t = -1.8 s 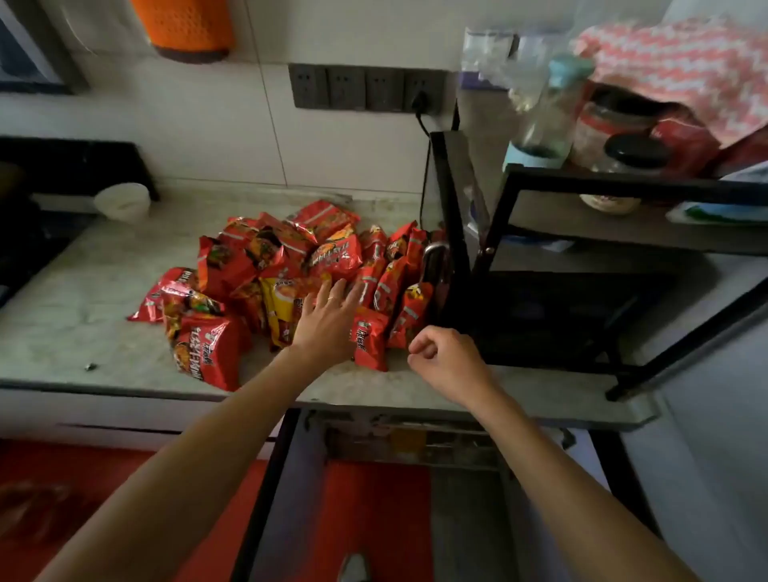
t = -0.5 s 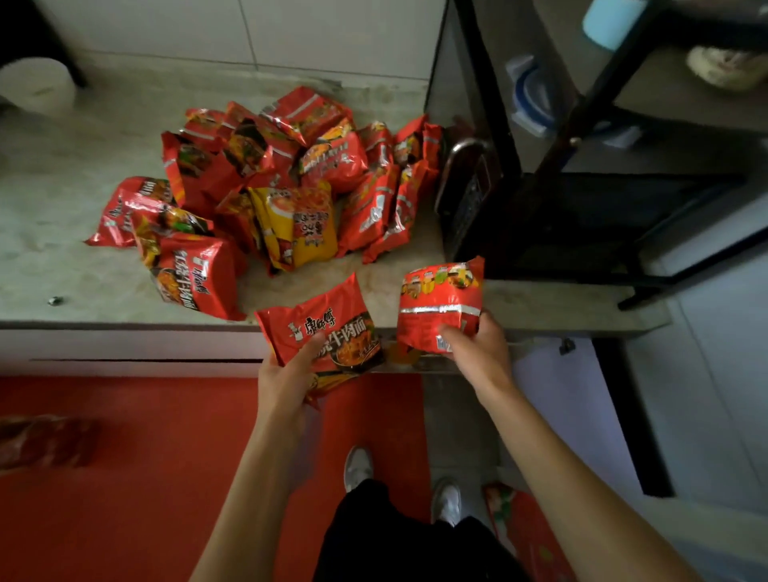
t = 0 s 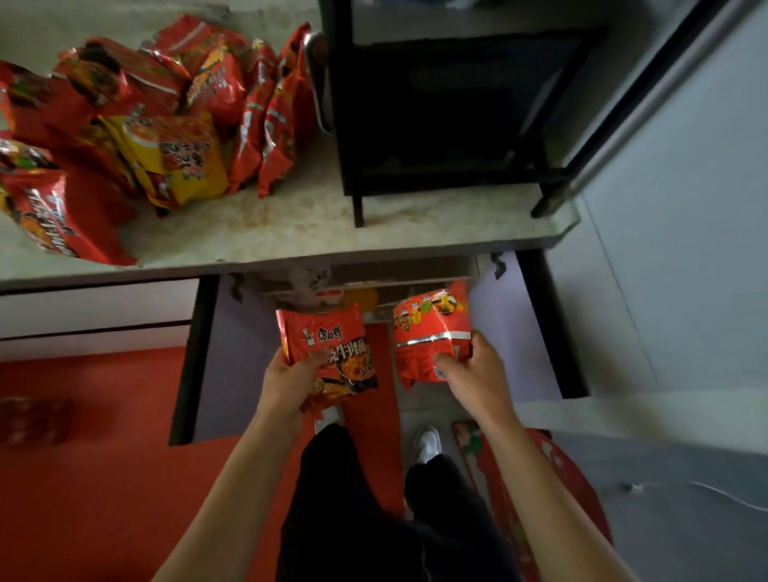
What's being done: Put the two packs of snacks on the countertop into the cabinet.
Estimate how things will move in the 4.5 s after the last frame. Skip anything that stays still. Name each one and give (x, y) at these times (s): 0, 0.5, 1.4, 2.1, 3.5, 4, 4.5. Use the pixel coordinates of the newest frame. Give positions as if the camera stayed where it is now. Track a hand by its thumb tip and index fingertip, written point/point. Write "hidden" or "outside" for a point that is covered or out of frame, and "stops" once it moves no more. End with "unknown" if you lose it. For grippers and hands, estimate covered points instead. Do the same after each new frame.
red noodle pack: (328, 353) (388, 346) (379, 373) (423, 275) hidden hidden (472, 230)
red noodle pack: (432, 335) (446, 343) (431, 369) (464, 290) (475, 274) stops
left hand: (333, 349)/(324, 337) (386, 342)/(379, 336) (372, 366)/(371, 358) (434, 259)/(429, 259) unknown
right hand: (436, 357)/(441, 346) (444, 358)/(448, 350) (431, 376)/(439, 365) (464, 295)/(469, 290) (470, 280)/(486, 266) (472, 274)/(489, 262) (467, 274)/(483, 260)

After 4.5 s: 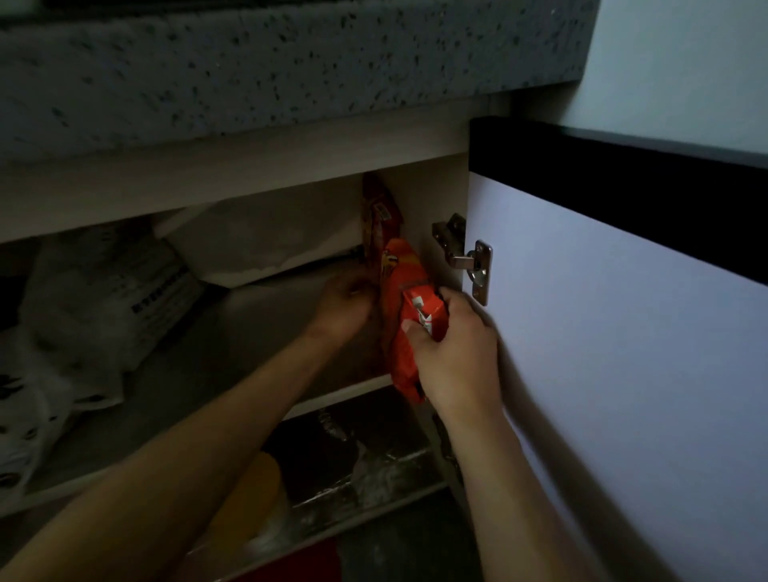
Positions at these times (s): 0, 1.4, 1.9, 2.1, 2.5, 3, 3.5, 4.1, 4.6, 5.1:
red noodle pack: (410, 314) (363, 251) (363, 246) (362, 244) (349, 243) stops
left hand: (376, 291)/(387, 277) (370, 281)/(357, 260) unknown
right hand: (404, 318)/(431, 281) (396, 347)/(391, 333) (394, 348)/(396, 334) (400, 350)/(399, 336) (397, 360)/(390, 338) outside unknown

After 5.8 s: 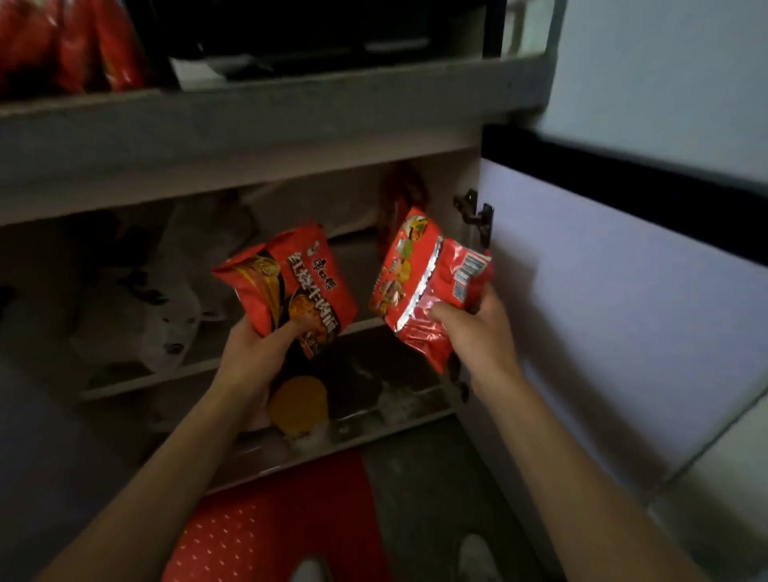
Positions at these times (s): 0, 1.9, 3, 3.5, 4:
red noodle pack: (292, 286) (385, 215) (391, 235) stops
red noodle pack: (430, 286) (436, 254) (347, 233) (363, 228) (372, 218)
left hand: (313, 313)/(301, 293) (414, 225)/(384, 211) (363, 246)/(346, 236) (376, 253)/(357, 237) (384, 206)/(365, 195)
right hand: (421, 308)/(446, 272) (432, 280)/(454, 252) (421, 308)/(415, 282) (417, 299)/(418, 294) (420, 295)/(418, 293)

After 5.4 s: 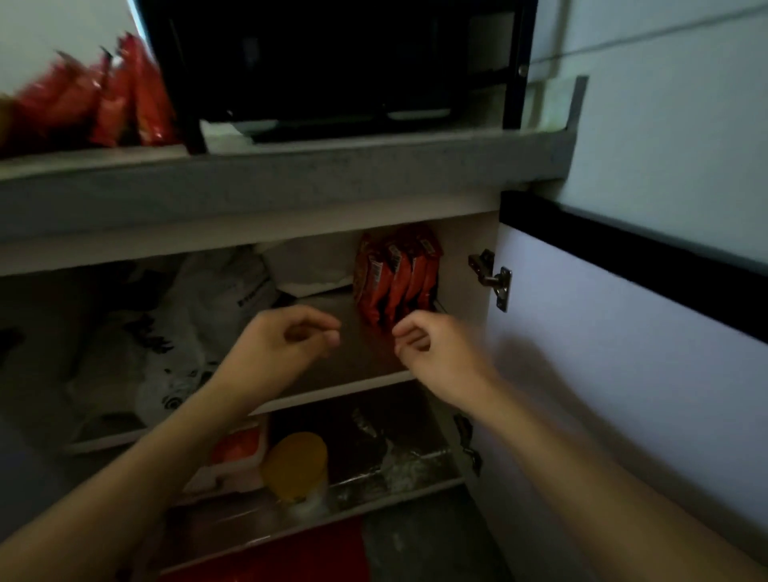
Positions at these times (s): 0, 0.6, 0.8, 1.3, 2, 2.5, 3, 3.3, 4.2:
yellow noodle pack: hidden outside outside outside outside outside outside outside (149, 398)
red noodle pack: (154, 98) (154, 98) (154, 98) (154, 98) (151, 51) (80, 75) (106, 69) (89, 83) (386, 364)
left hand: (339, 335)/(344, 326) outside outside outside outside outside outside outside (146, 389)/(136, 369)
right hand: (396, 345)/(387, 328) (43, 106)/(33, 102) outside outside/(8, 94) (71, 96)/(98, 77) outside/(76, 33) (10, 45)/(83, 39) outside/(59, 25) (365, 378)/(396, 340)

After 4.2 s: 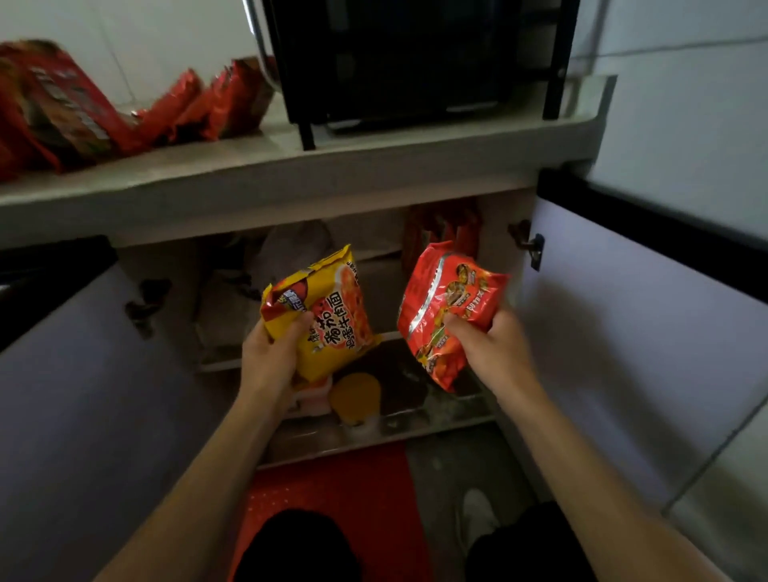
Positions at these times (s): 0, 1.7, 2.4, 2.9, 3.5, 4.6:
yellow noodle pack: (322, 314) (418, 247) stops
red noodle pack: (448, 312) (468, 292) (477, 295) (471, 291) (425, 295) hidden
left hand: (310, 312)/(303, 301) (426, 269)/(407, 243) (419, 262)/(407, 259) (409, 284)/(411, 275) (406, 316)/(394, 305) unknown
right hand: (442, 312)/(459, 292) (465, 290)/(476, 279) (472, 292)/(488, 278) (465, 290)/(476, 275) (440, 294)/(442, 282) (466, 291)/(464, 281)

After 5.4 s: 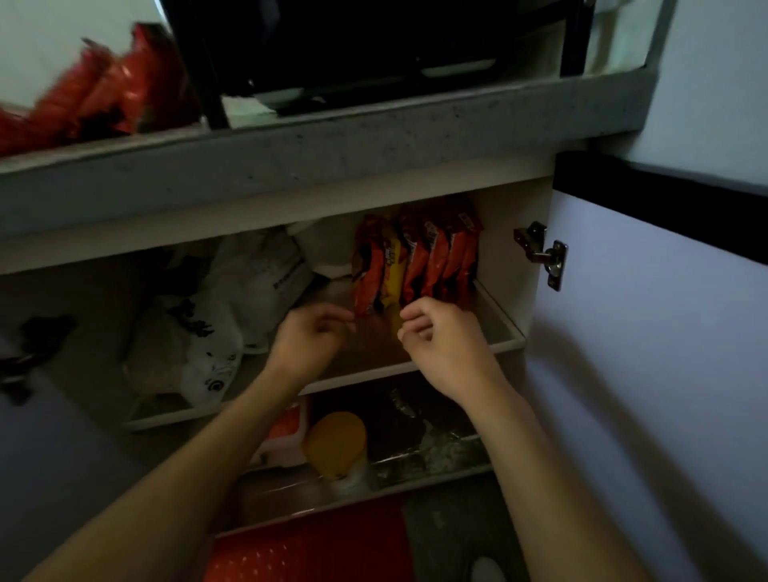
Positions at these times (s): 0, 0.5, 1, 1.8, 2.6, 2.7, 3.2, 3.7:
red noodle pack: hidden outside outside outside outside outside hidden (34, 375)
red noodle pack: hidden outside outside outside outside outside outside (277, 332)
left hand: (343, 330)/(355, 324) outside/(6, 278) outside outside outside outside unknown
right hand: (401, 327)/(398, 311) (142, 264)/(140, 243) outside outside outside outside outside (244, 409)/(281, 342)

